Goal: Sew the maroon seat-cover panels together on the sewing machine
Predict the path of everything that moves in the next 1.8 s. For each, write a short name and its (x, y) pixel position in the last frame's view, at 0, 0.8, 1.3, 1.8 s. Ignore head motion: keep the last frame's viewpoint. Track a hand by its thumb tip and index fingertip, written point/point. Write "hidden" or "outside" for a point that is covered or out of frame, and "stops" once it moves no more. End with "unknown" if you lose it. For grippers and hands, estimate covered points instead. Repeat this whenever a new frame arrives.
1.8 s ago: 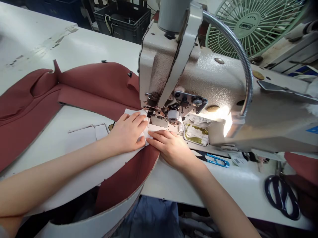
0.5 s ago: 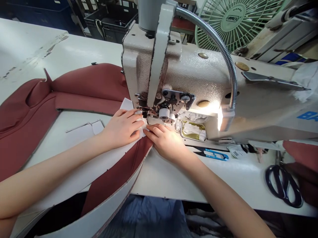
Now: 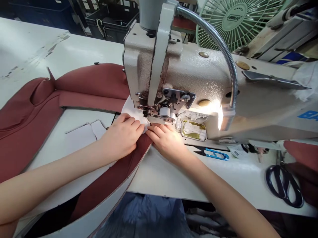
left hand: (136, 135)/(140, 130) (138, 129)/(143, 126) (138, 127)/(141, 124) (139, 125)/(141, 124)
right hand: (150, 137)/(147, 133) (144, 157)/(134, 155) (143, 157)/(131, 154) (140, 153)/(127, 150)

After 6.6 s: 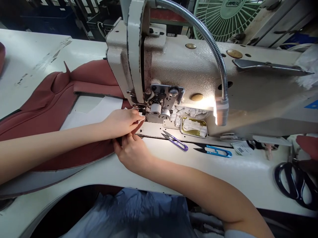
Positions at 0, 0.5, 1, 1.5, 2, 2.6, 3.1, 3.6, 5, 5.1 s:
maroon seat cover with white backing: (93, 92) (92, 91) (90, 88) (89, 86) (90, 85) (88, 83) (86, 80) (87, 77) (86, 72) (87, 72)
left hand: (138, 121)/(141, 120) (137, 118)/(139, 118) (136, 123)/(136, 125) (138, 125)/(136, 127) (131, 134)/(137, 131) (121, 132)/(129, 135) (128, 132)/(131, 135) (132, 131)/(134, 132) (130, 134)/(134, 130) (131, 129)/(135, 127)
right hand: (122, 146)/(117, 139) (127, 146)/(119, 138) (131, 145)/(122, 139) (136, 142)/(130, 140) (130, 155)/(129, 151) (136, 155)/(134, 151) (139, 154)/(135, 148) (134, 157)/(131, 150) (139, 148)/(135, 139) (139, 146)/(135, 140)

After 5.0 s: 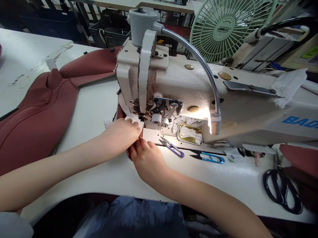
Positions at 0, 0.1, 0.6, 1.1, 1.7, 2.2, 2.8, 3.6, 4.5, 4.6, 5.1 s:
maroon seat cover with white backing: (89, 79) (90, 79) (96, 74) (98, 72) (98, 67) (94, 63) (80, 58) (73, 60) (26, 108) (39, 106) (64, 117)
left hand: (128, 140)/(132, 136) (129, 135)/(134, 133) (132, 132)/(134, 134) (133, 130)/(133, 134) (136, 126)/(138, 130) unknown
right hand: (137, 155)/(133, 145) (137, 152)/(133, 146) (138, 145)/(134, 139) (140, 142)/(136, 141) (145, 136)/(142, 133) (144, 133)/(141, 126) (144, 131)/(139, 127) (139, 140)/(130, 136) (86, 143)/(59, 129) (87, 149)/(74, 142) (98, 180)/(89, 180)

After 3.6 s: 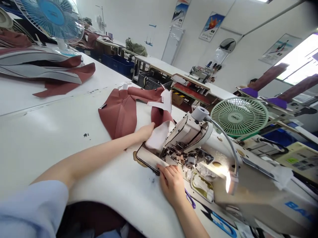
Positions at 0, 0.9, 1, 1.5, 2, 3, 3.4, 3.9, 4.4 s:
maroon seat cover with white backing: (140, 100) (112, 120) (115, 120) (118, 131) (120, 135) (121, 139) stops
left hand: (155, 130)/(155, 129) (92, 155)/(102, 162) (96, 151)/(107, 152) (113, 176)/(117, 180) (109, 182)/(118, 186) (102, 195)/(111, 201) (104, 197)/(109, 203) (105, 197)/(112, 203) (105, 196)/(114, 202)
right hand: (162, 172)/(156, 166) (129, 158)/(118, 140) (127, 163)/(118, 153) (121, 197)/(112, 193) (109, 202)/(108, 190) (115, 223)/(111, 220) (106, 226)/(101, 218) outside/(101, 235) (117, 217)/(112, 208)

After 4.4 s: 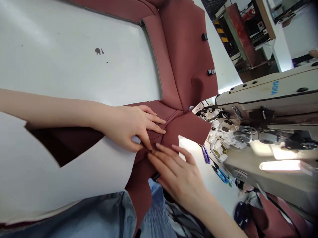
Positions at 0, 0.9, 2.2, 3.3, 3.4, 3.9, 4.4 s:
maroon seat cover with white backing: (165, 83) (166, 77) (167, 75) stops
left hand: (141, 144)/(151, 151) (143, 143)/(161, 147) (146, 145)/(167, 138) (146, 145)/(165, 139) (146, 145)/(166, 139) (147, 144)/(167, 138) (146, 145)/(164, 143)
right hand: (158, 167)/(150, 156) (174, 152)/(165, 147) (180, 137)/(171, 131) (175, 146)/(165, 143) (176, 146)/(166, 142) (179, 146)/(169, 143) (175, 153)/(166, 149)

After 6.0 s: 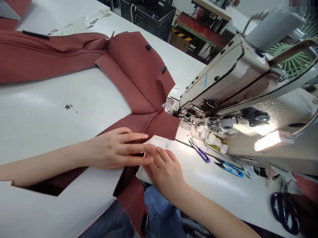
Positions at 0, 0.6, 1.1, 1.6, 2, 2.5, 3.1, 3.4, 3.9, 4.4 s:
maroon seat cover with white backing: (127, 96) (127, 98) (125, 97) (137, 79) (147, 77) (148, 77) (148, 78) (148, 78) (146, 76) (145, 77)
left hand: (131, 154)/(148, 160) (136, 152)/(142, 152) (134, 148)/(148, 142) (166, 123)/(170, 126) (173, 125)/(177, 124) (174, 126)/(177, 124) (174, 124)/(176, 124) (174, 122)/(176, 123) (173, 120)/(177, 123) (170, 123)/(176, 123)
right hand: (147, 160)/(145, 152) (148, 158)/(147, 156) (151, 156)/(149, 154) (171, 136)/(169, 135) (175, 134)/(174, 132) (176, 134)/(174, 132) (175, 134)/(174, 134) (175, 134)/(174, 133) (177, 134)/(174, 127) (178, 132)/(174, 126)

